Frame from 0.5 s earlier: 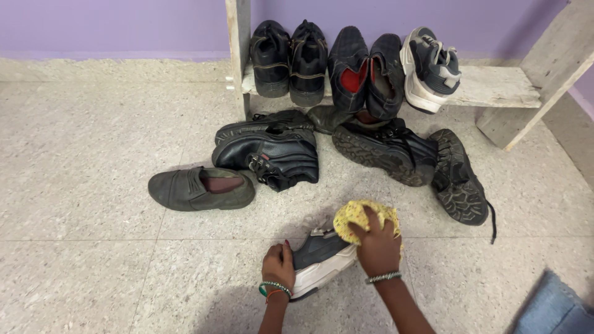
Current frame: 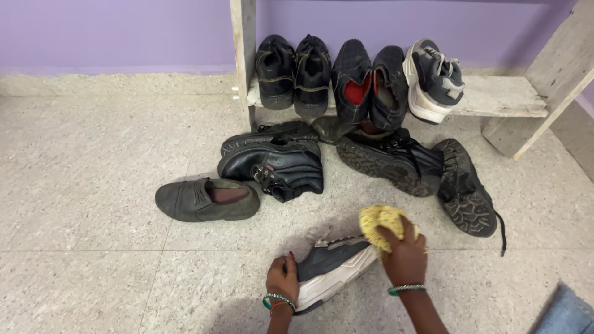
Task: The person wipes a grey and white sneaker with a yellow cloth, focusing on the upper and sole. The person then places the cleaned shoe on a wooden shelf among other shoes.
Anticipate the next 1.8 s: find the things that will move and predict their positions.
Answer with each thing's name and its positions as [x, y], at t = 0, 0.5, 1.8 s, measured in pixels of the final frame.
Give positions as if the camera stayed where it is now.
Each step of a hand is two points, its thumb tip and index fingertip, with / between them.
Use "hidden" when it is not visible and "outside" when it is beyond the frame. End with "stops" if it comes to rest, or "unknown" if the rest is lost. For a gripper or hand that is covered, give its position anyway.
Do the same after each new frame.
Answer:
grey and white sneaker: [332, 267] [324, 252] [372, 258]
yellow cloth: [387, 227] [399, 246] [418, 261]
left hand: [290, 254]/[290, 264] [282, 254]/[289, 267] [361, 321]/[354, 288]
right hand: [387, 252]/[380, 228] [374, 282]/[398, 238] [344, 313]/[359, 288]

